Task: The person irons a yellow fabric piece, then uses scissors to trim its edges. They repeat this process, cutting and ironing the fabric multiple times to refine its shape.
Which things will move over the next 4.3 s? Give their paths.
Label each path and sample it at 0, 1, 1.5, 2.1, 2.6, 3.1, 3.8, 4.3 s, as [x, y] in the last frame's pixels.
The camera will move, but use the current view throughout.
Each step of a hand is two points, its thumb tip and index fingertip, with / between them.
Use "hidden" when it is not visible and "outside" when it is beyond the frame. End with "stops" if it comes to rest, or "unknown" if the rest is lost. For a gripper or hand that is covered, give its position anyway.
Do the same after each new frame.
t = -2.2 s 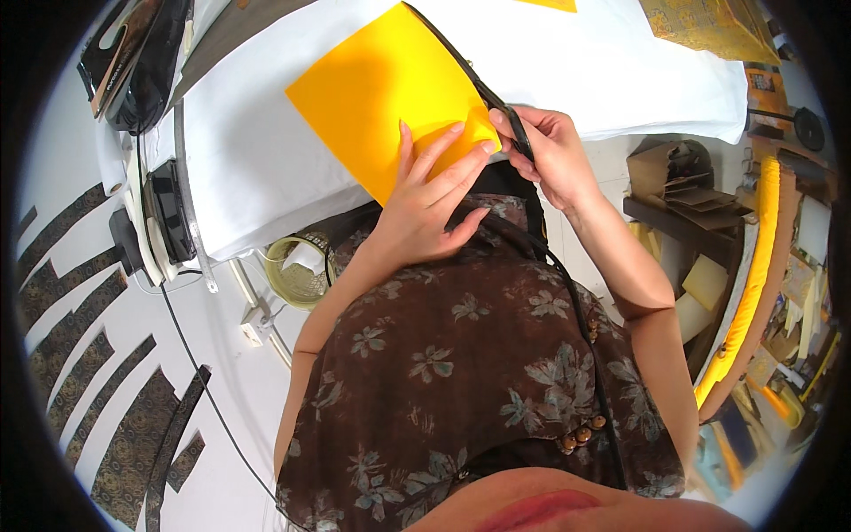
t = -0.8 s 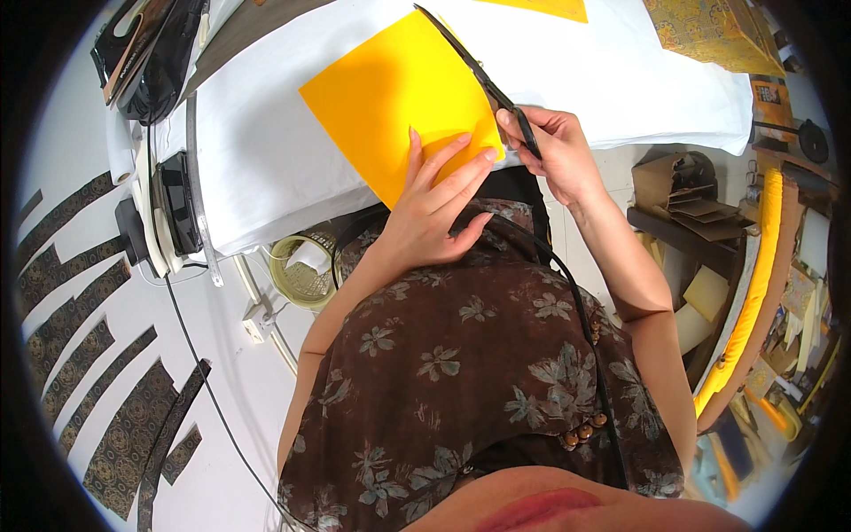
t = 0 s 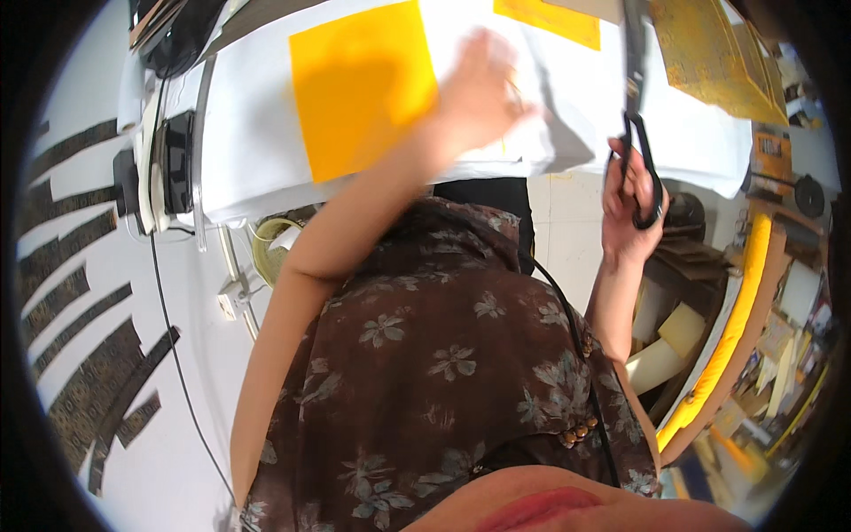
yellow fabric piece: [362, 88] [292, 90] [312, 103] [324, 109] [337, 112] hidden hidden hidden
black tailor's scissors: [633, 101] [595, 104] [496, 168] [469, 137] [469, 139] [474, 141] [471, 143] [478, 140]
left hand: [531, 114]/[517, 70] [319, 109]/[332, 85] [391, 143]/[400, 116] [421, 168]/[418, 116] [430, 186]/[428, 127] unknown
right hand: [650, 178]/[621, 144] [605, 181]/[588, 151] [526, 226]/[515, 213] [504, 186]/[489, 182] [502, 184]/[486, 182] [499, 191]/[486, 183] stops

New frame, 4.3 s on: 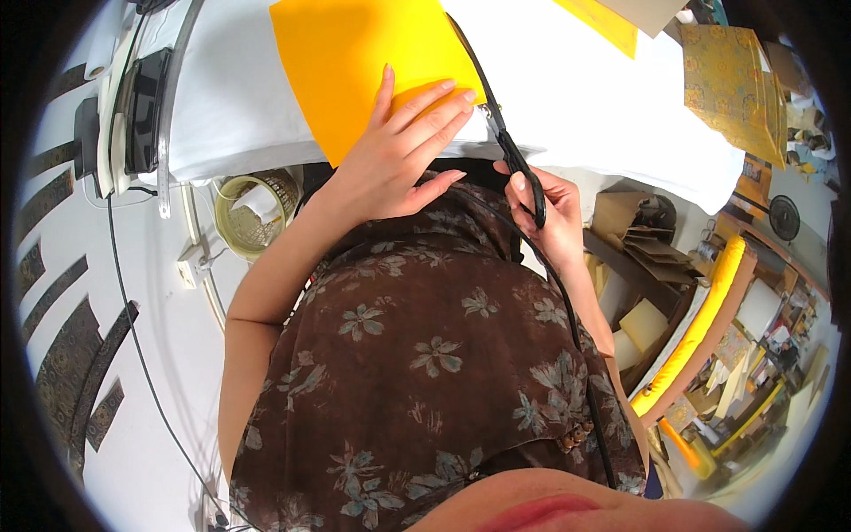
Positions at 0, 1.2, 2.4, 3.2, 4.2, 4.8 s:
yellow fabric piece: hidden hidden [428, 69] [313, 20] [357, 12] [391, 24]
black tailor's scissors: [497, 120] [513, 129] [519, 106] [621, 105] [641, 100] [641, 100]
right hand: [510, 177]/[495, 168] [520, 170]/[501, 165] [526, 138]/[507, 147] [625, 176]/[595, 142] [644, 46]/[634, 17] unknown

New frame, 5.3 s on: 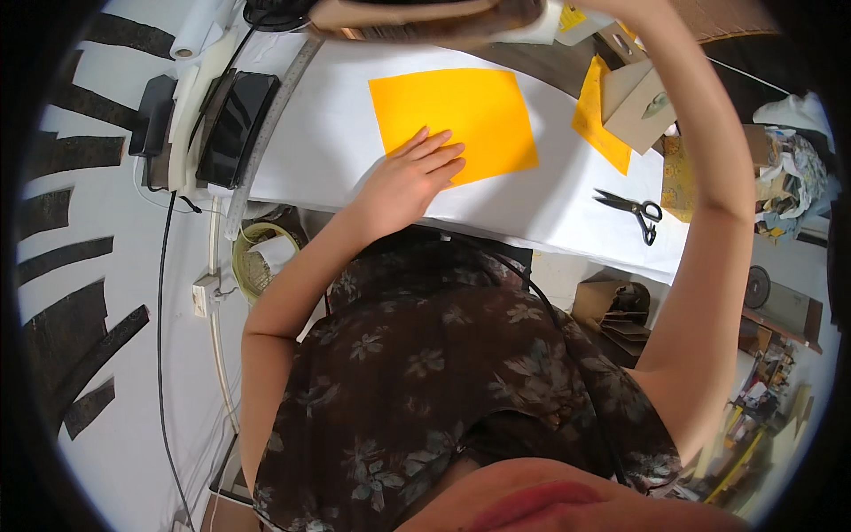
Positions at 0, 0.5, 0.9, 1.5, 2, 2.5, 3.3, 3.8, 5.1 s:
yellow fabric piece: [455, 122] [475, 140] stops
black and copper iron: [428, 19] [486, 96] [488, 73] [517, 60] stops
beige tissue box: [641, 106] [641, 106] [641, 106] [623, 93] [626, 106] [630, 98] [626, 96] [620, 94] [616, 94]
left hand: [422, 179]/[442, 160] [409, 192]/[452, 175] [411, 190]/[444, 176] [592, 139]/[609, 110] [627, 73]/[657, 45] [624, 84]/[656, 52] [626, 83]/[665, 39] [632, 87]/[630, 24] [632, 82]/[634, 37]
right hand: outside [496, 86]/[490, 49] [493, 55]/[494, 6] [634, 98]/[667, 103] [611, 138]/[643, 114] [611, 135]/[644, 110] [617, 116]/[633, 110] [615, 114]/[629, 112] [619, 104]/[654, 87]

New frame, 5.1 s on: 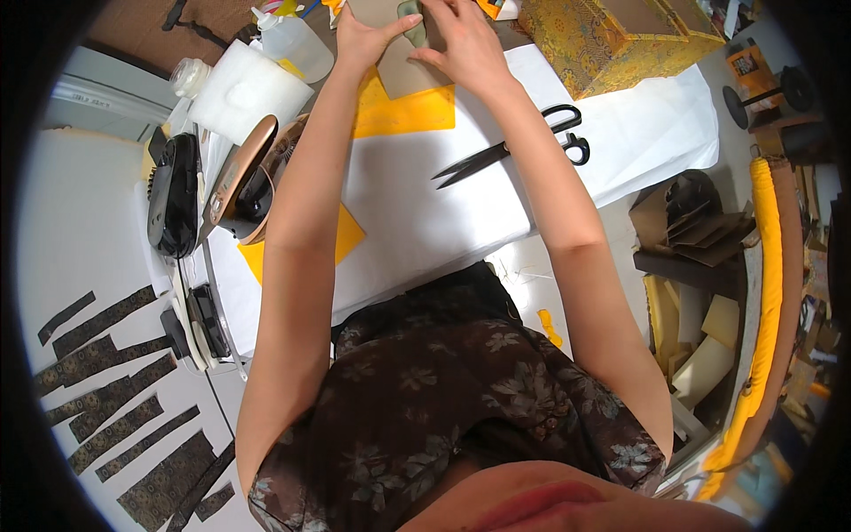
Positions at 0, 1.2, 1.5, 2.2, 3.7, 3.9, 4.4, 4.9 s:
black and copper iron: [247, 181] [247, 181] [247, 181] [247, 181] [247, 181] [259, 199] [279, 240] [278, 277]
beige tissue box: [412, 51] [415, 54] [411, 45] [419, 22] stops
green stone: [412, 23] [417, 13] [436, 6] hidden hidden hidden hidden hidden
left hand: [416, 19]/outside [393, 3]/outside outside [158, 127]/[159, 129] [249, 270]/[243, 263] [340, 285]/[321, 269] [290, 317]/[278, 314] [251, 334]/[250, 326]
right hand: [428, 53]/outside [415, 33]/outside [430, 15]/outside [437, 3]/outside [242, 164]/[228, 136] [230, 207]/[233, 173] [237, 239]/[242, 207] [234, 270]/[233, 236]

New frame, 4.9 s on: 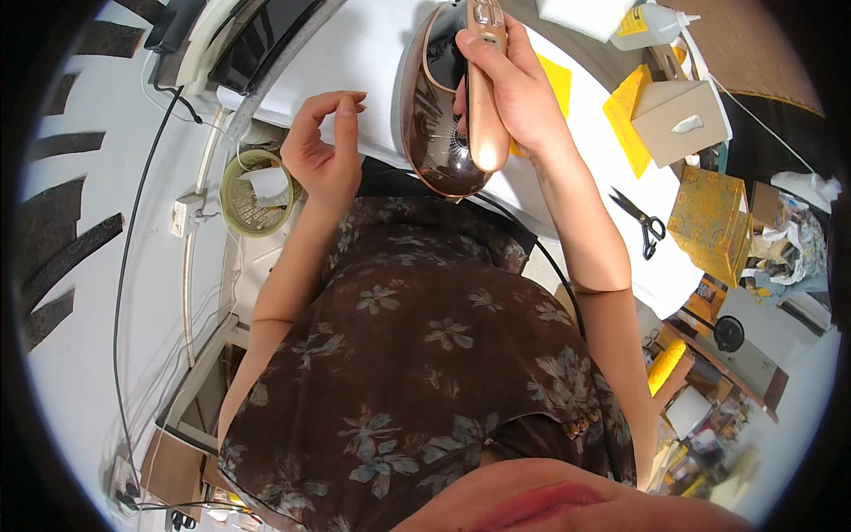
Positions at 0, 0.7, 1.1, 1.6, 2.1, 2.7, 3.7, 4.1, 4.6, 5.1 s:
black and copper iron: [459, 96] [515, 91] [523, 62] [516, 69] [455, 98] [464, 101] [488, 90] [484, 102] [485, 109] [500, 108]
left hand: [342, 105]/[351, 95] [427, 101]/[432, 81] [459, 140]/[467, 123] [423, 115]/[429, 101] [363, 86]/[366, 75] [367, 84]/[370, 72] [390, 91]/[394, 81] [388, 90]/[392, 80] [393, 88]/[395, 80] [426, 74]/[428, 34]
right hand: [463, 41]/[473, 14] [529, 73]/[518, 33] [528, 47]/[554, 29] [519, 17]/outside [446, 37]/[469, 12] [467, 41]/[479, 19] [497, 36]/[505, 33] [498, 49]/[503, 52] [494, 53]/[497, 45] [521, 50]/[519, 55]

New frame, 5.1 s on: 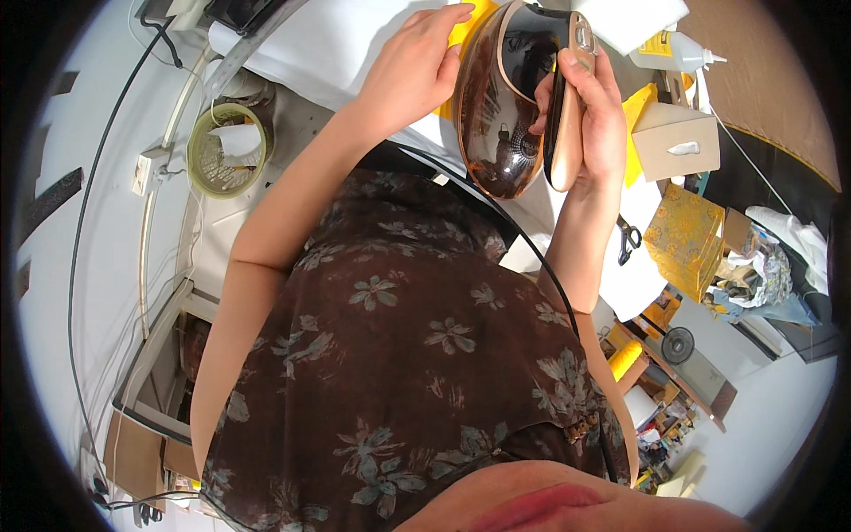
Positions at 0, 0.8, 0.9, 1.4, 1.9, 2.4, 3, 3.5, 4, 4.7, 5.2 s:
black tailor's scissors: [626, 234] [626, 234] [626, 234] [626, 234] [626, 234] [626, 234] [626, 234] [626, 234] [627, 231] [658, 244] [658, 244]
black and copper iron: [521, 98] [526, 103] [526, 104] [526, 95] [541, 112] [547, 119] [555, 115] [554, 119] [526, 116] [526, 84] [534, 100]
left hand: [451, 47]/[466, 7] [461, 52]/[470, 21] [458, 52]/[468, 23] [455, 56]/[467, 37] [465, 66]/[475, 43] [470, 74]/[479, 44] [485, 73]/[498, 47] [494, 80]/[502, 51] [480, 76]/[496, 47] [475, 75]/[490, 45] [483, 80]/[496, 50]
right hand: [569, 49]/[559, 52] [575, 60]/[564, 52] [576, 70]/[579, 52] [556, 122]/[598, 72] [570, 140]/[612, 90] [576, 149]/[618, 100] [587, 148]/[623, 105] [586, 151]/[619, 115] [588, 206]/[602, 198] [560, 137]/[615, 107] [578, 146]/[628, 116]

